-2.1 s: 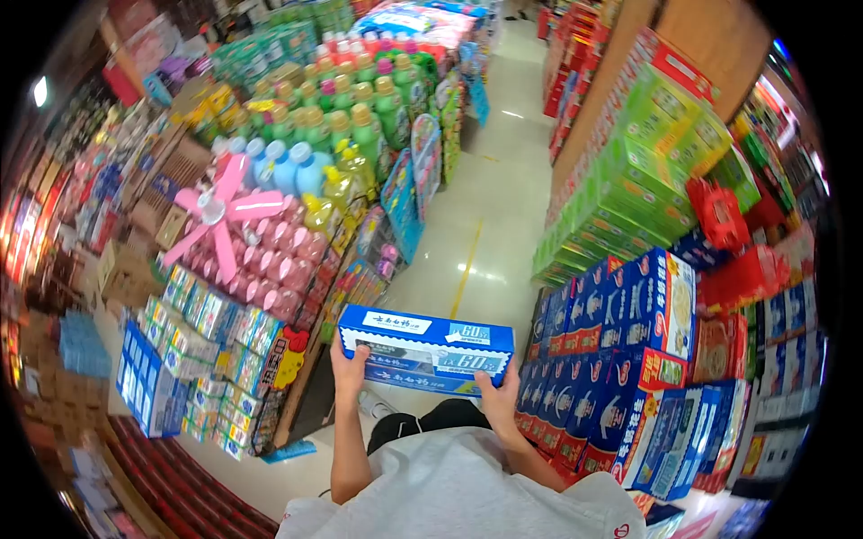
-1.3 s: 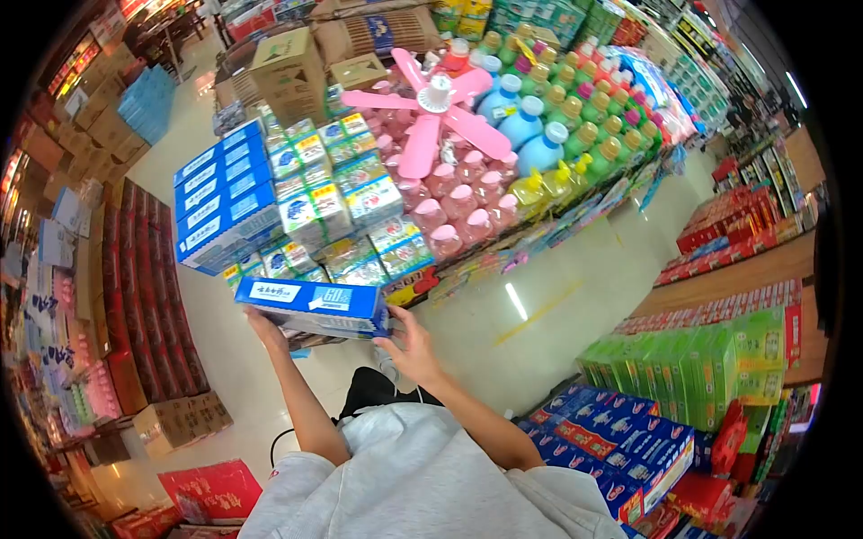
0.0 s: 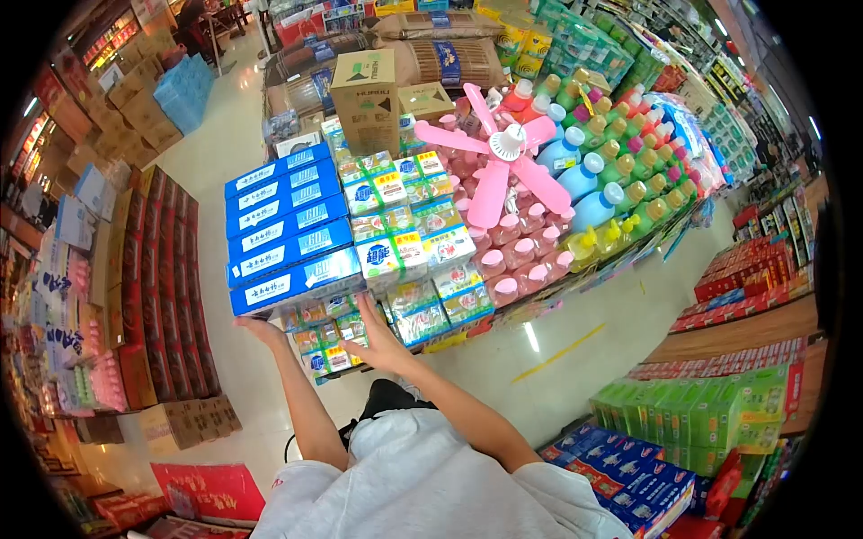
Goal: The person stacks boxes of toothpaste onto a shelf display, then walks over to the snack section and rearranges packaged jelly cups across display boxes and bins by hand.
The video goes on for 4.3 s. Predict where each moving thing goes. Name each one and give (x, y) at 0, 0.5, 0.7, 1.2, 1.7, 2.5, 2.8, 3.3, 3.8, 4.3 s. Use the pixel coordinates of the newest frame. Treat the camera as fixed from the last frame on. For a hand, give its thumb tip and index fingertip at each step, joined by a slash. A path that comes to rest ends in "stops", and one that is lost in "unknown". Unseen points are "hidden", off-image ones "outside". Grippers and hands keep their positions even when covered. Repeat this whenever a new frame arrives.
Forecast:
left hand: (230, 324)/(237, 295) (231, 338)/(222, 307) (316, 358)/(294, 287) (609, 447)/(617, 423) (589, 506)/(601, 499) outside outside outside outside outside
right hand: (342, 344)/(362, 294) (408, 383)/(405, 355) (473, 384)/(466, 376) (574, 450)/(570, 444) (590, 524)/(591, 518) outside outside outside outside outside

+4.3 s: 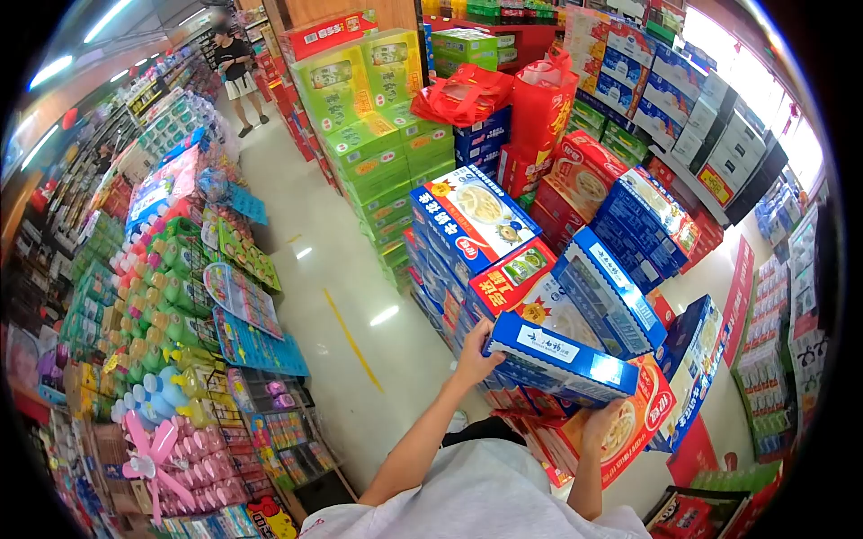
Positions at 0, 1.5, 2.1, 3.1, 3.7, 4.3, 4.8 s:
blue toothpaste box: (560, 361) (323, 430) (248, 495) outside outside outside outside
left hand: (504, 355)/(495, 339) (262, 469)/(265, 440) outside/(214, 517) outside outside outside outside
right hand: (619, 401)/(616, 385) (425, 439)/(439, 357) (325, 474)/(300, 444) outside/(246, 525) outside outside outside

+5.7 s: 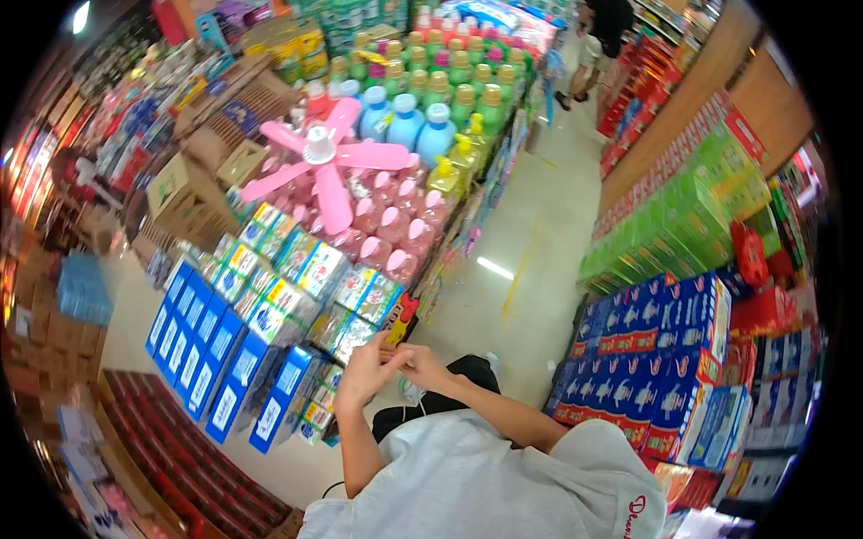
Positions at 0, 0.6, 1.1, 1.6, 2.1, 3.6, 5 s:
blue toothpaste box: (723, 427) (723, 427) (723, 427) (723, 427) (725, 429) (703, 353) (301, 415)
left hand: (410, 355)/(390, 337) (509, 348)/(496, 326) (641, 367)/(641, 363) (693, 425)/(696, 425) (719, 403)/(725, 377) (696, 358)/(669, 318) (282, 472)/(263, 461)
right hand: (395, 365)/(389, 359) (520, 356)/(512, 349) (624, 376)/(622, 366) (687, 451)/(692, 447) (692, 457)/(698, 469) (703, 398)/(703, 381) (337, 384)/(321, 352)

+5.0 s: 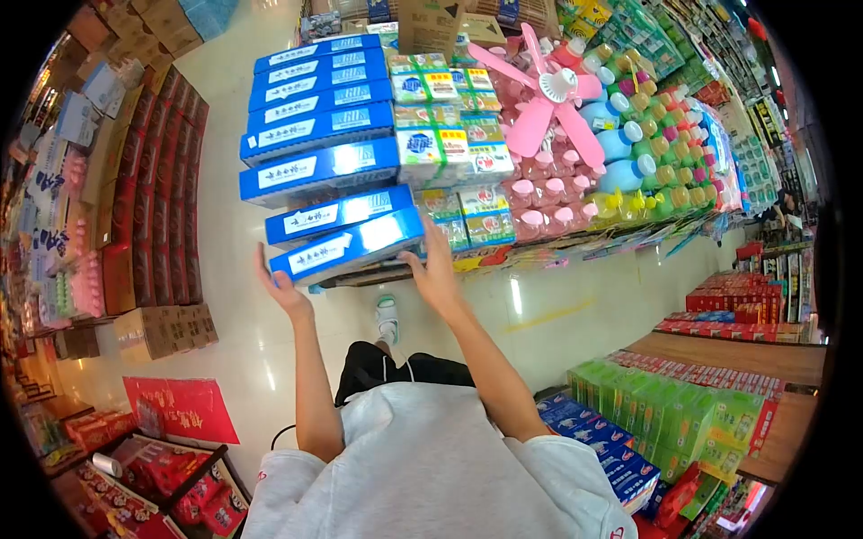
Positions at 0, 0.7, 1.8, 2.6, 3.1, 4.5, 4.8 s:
blue toothpaste box: (349, 248) (344, 246) (344, 250) (361, 233) (361, 233) hidden hidden
left hand: (275, 278)/(261, 250) (269, 257)/(274, 239) (274, 260)/(284, 252) (302, 265)/(278, 249) (223, 347)/(219, 338) (199, 440)/(199, 456) (168, 441)/(182, 449)
right hand: (406, 254)/(426, 217) (397, 255)/(420, 217) (404, 253)/(412, 227) (399, 258)/(414, 231) (350, 289)/(390, 267) (173, 349)/(177, 347) (173, 352)/(178, 349)

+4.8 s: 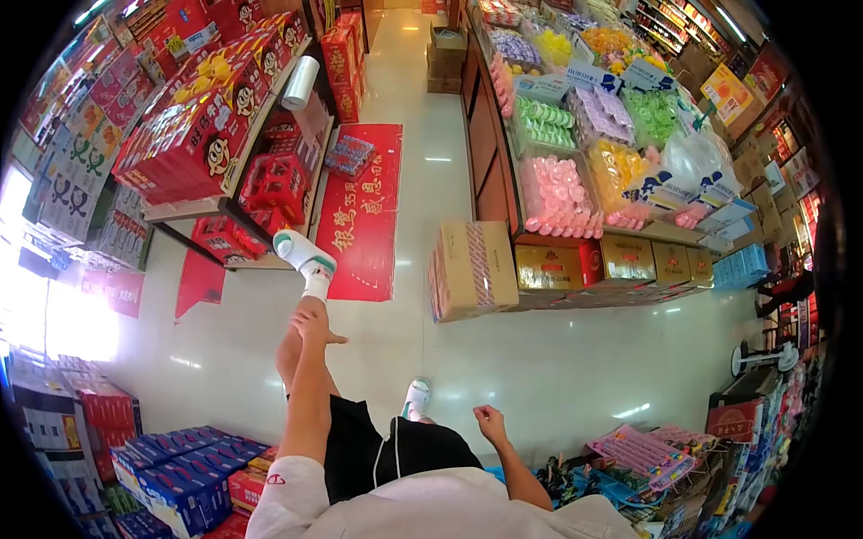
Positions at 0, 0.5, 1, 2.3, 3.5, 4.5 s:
orange jelly cup: (222, 69) (222, 69) (222, 69) (222, 69) (222, 69) (302, 60)
left hand: (344, 331)/(328, 327) (389, 282)/(389, 275) (294, 180)/(294, 174) (242, 68)/(227, 67) (236, 65)/(215, 73) (307, 57)/(296, 66)
right hand: (474, 407)/(474, 407) (422, 311)/(424, 303) (312, 199)/(324, 181) (278, 70)/(276, 68) (229, 75)/(223, 66) (312, 59)/(293, 59)

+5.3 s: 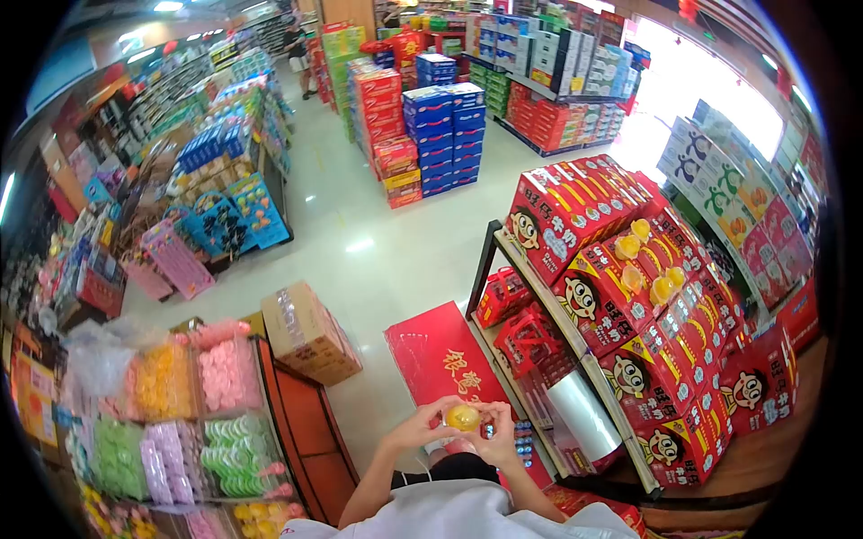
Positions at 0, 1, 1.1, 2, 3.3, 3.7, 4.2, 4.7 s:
orange jelly cup: (464, 418) (408, 513) (410, 515) (423, 512) (431, 524) (435, 522) (414, 512) (349, 507)
left hand: (461, 433)/(464, 400) (414, 522)/(408, 492) (417, 522)/(413, 494) (432, 516)/(418, 488) (437, 523)/(423, 500) (441, 524)/(429, 500) (422, 514)/(409, 489) (351, 504)/(358, 497)
right hand: (461, 433)/(485, 407) (414, 517)/(426, 488) (416, 522)/(430, 493) (431, 514)/(450, 499) (437, 527)/(461, 515) (443, 525)/(466, 517) (426, 515)/(438, 505) (364, 507)/(352, 490)

